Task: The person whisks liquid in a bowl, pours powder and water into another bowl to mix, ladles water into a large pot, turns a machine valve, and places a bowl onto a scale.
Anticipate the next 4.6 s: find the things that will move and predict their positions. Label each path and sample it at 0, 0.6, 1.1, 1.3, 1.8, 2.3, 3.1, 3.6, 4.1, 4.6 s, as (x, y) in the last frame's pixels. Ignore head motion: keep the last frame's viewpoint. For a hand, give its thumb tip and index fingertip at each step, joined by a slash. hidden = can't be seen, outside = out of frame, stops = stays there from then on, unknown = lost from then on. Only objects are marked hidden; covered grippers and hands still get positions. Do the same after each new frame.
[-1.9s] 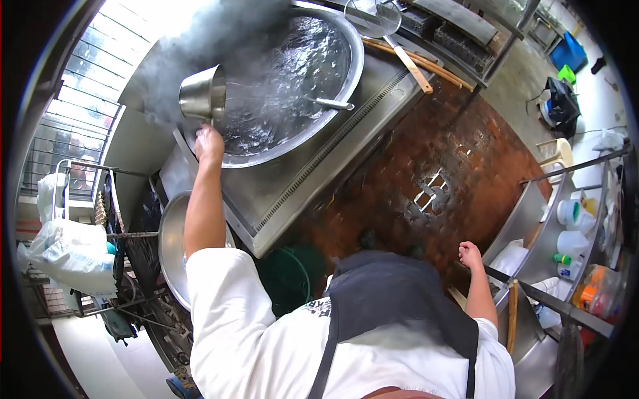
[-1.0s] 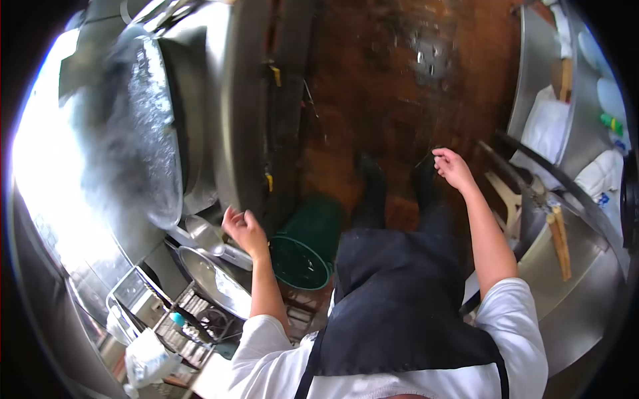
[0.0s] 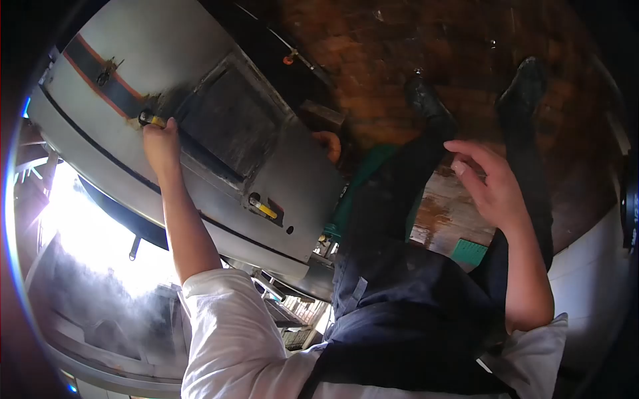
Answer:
yellow valve lever: (154, 120) (155, 121) (155, 121) (154, 121) (155, 122) (155, 121) (154, 122) (153, 121) (153, 122) (172, 112)
left hand: (173, 118)/(160, 130) (175, 120)/(157, 128) (174, 120)/(156, 127) (173, 121)/(155, 127) (174, 122)/(156, 127) (174, 122)/(157, 127) (173, 123)/(156, 128) (173, 123)/(156, 128) (175, 121)/(155, 127) (318, 234)/(306, 213)
right hand: (460, 166)/(452, 147) (491, 176)/(487, 157) stops

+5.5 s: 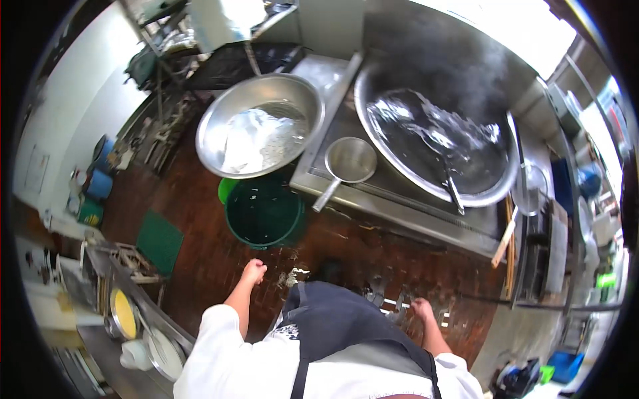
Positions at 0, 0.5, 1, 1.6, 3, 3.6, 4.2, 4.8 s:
steel dipper with handle: (349, 162) (349, 162) (326, 158) (317, 154) hidden hidden hidden hidden
white translucent plastic bag: (258, 140) (258, 140) (258, 140) (250, 137) (84, 207) (77, 194) (64, 200) (72, 185)
left hand: (267, 269)/(263, 264) (247, 327)/(244, 325) (200, 293)/(200, 292) (168, 273)/(169, 273) (82, 213)/(80, 210) (71, 196)/(72, 199) (64, 191)/(64, 188) (70, 178)/(70, 181)
right hand: (410, 303)/(411, 301) (318, 198)/(341, 175) (291, 186)/(305, 164) (244, 136)/(250, 135) (76, 207)/(76, 209) (70, 184)/(69, 184) (76, 168)/(77, 168) (75, 164)/(75, 164)

